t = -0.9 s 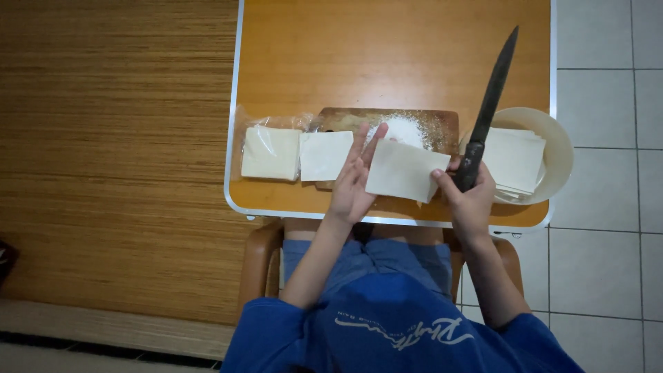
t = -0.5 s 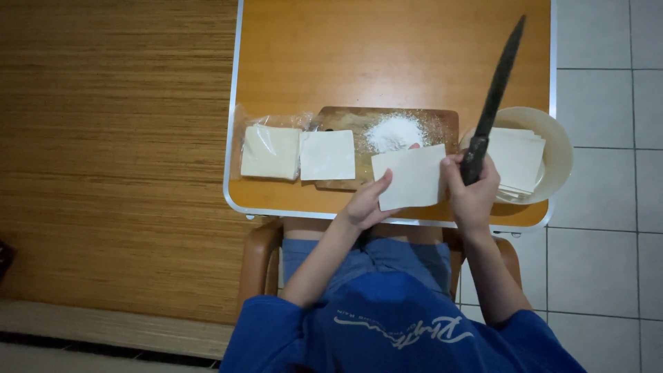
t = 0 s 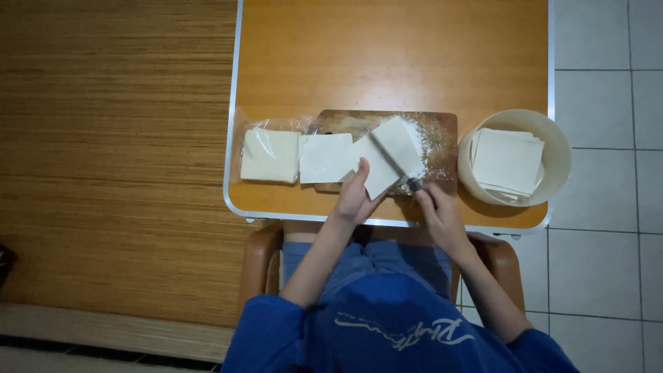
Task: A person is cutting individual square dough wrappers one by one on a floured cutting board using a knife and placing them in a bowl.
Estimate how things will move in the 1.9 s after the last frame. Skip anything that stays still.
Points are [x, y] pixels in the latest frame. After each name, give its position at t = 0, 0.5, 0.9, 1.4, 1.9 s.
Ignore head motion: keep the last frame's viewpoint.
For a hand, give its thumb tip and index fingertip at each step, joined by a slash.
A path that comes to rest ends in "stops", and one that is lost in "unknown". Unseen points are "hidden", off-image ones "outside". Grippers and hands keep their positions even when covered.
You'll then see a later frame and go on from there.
black-handled kitchen knife: [400, 171] [395, 176] [390, 183] [430, 168] [439, 146]
left hand: [364, 154]/[384, 148] [369, 155]/[392, 148] [374, 150]/[398, 140] [368, 152]/[383, 137] [385, 172]/[352, 123]
right hand: [422, 191]/[414, 199] [405, 194]/[408, 201] [399, 200]/[400, 208] [433, 177]/[432, 184] [443, 181]/[452, 166]

